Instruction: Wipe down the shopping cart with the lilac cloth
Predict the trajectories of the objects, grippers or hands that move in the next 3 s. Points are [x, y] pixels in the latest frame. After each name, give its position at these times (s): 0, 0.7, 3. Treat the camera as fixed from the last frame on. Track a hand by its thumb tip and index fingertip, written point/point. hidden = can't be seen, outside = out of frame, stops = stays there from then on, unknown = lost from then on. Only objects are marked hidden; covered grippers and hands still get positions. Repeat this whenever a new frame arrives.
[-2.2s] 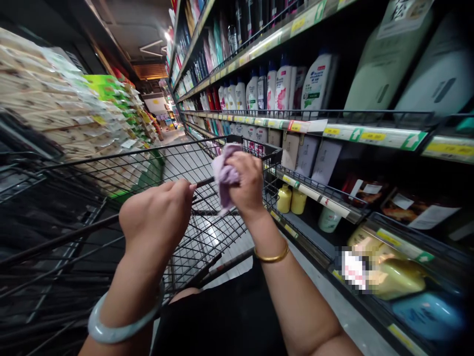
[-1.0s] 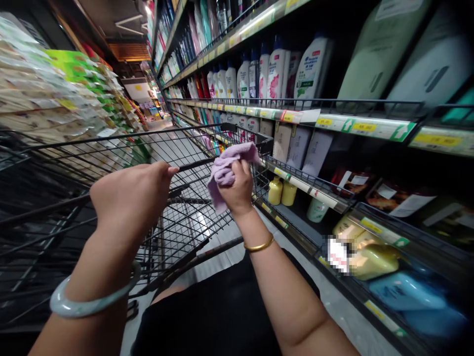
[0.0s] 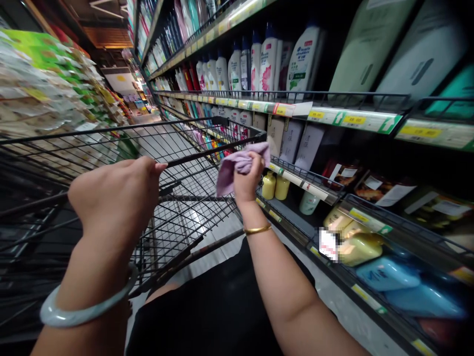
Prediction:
lilac cloth: [238, 165] [229, 168] [212, 172]
black wire shopping cart: [170, 196] [159, 199] [163, 197]
right hand: [240, 164]/[246, 156] [225, 168]/[232, 159] [214, 173]/[217, 165]

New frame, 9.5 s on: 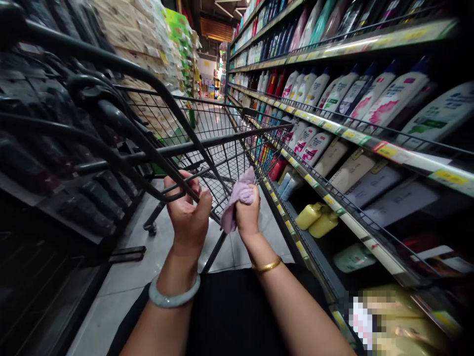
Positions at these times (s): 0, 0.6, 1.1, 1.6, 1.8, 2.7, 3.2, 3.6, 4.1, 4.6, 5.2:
lilac cloth: [240, 196] [226, 201] [228, 194] [224, 200] [242, 188] [244, 186] [238, 192] [238, 193] [237, 194] [246, 193] [246, 193]
left hand: [211, 187]/[192, 178] [211, 184]/[193, 180] [216, 185]/[195, 181] [216, 185]/[199, 181] [222, 187]/[198, 179] [223, 186]/[199, 179] [220, 188]/[199, 181] [206, 192]/[200, 178] [203, 194]/[201, 181] stops
right hand: [237, 195]/[242, 187] [222, 201]/[227, 186] [224, 192]/[230, 181] [218, 198]/[227, 185] [239, 187]/[246, 176] [238, 186]/[244, 172] [235, 189]/[241, 178] [238, 189]/[243, 178] [235, 191]/[241, 179] [247, 189]/[252, 181] [247, 191]/[250, 184]

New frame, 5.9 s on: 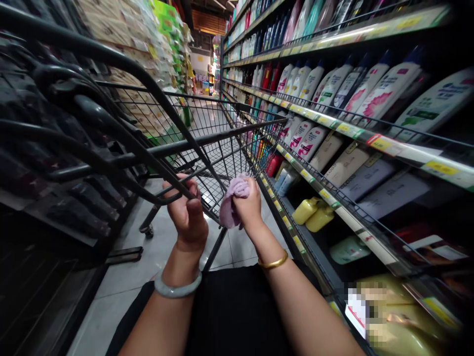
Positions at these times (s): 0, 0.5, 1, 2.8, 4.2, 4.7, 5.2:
lilac cloth: [234, 197] [232, 202] [228, 211] hidden [462, 150] hidden hidden
black wire shopping cart: [194, 154] [200, 152] [199, 154] [215, 151] [415, 117] hidden hidden
left hand: [191, 202]/[191, 183] [194, 199]/[192, 184] [196, 196]/[192, 185] [218, 199]/[207, 187] unknown
right hand: [236, 193]/[239, 184] [232, 201]/[235, 191] [229, 212]/[231, 201] unknown

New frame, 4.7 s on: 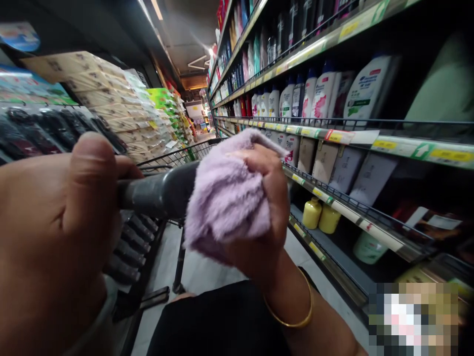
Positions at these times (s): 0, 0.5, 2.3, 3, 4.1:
lilac cloth: [228, 198] [269, 217] [208, 190] [186, 185] hidden
black wire shopping cart: [178, 193] [190, 196] [135, 300] [112, 337] [113, 331]
right hand: [235, 184]/[232, 166] [242, 206]/[250, 162] [173, 174]/[160, 174] [192, 238]/[175, 154] unknown

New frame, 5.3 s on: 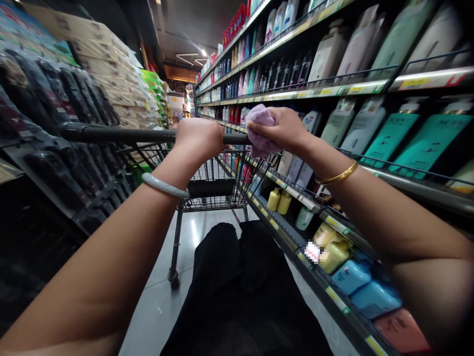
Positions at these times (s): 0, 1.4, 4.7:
lilac cloth: [261, 129] [240, 132] [183, 133]
black wire shopping cart: [212, 175] [213, 176] [211, 186]
left hand: [232, 146]/[215, 140] [223, 142]/[217, 141] unknown
right hand: [248, 119]/[257, 125] [235, 143]/[239, 129] [169, 135]/[171, 126]

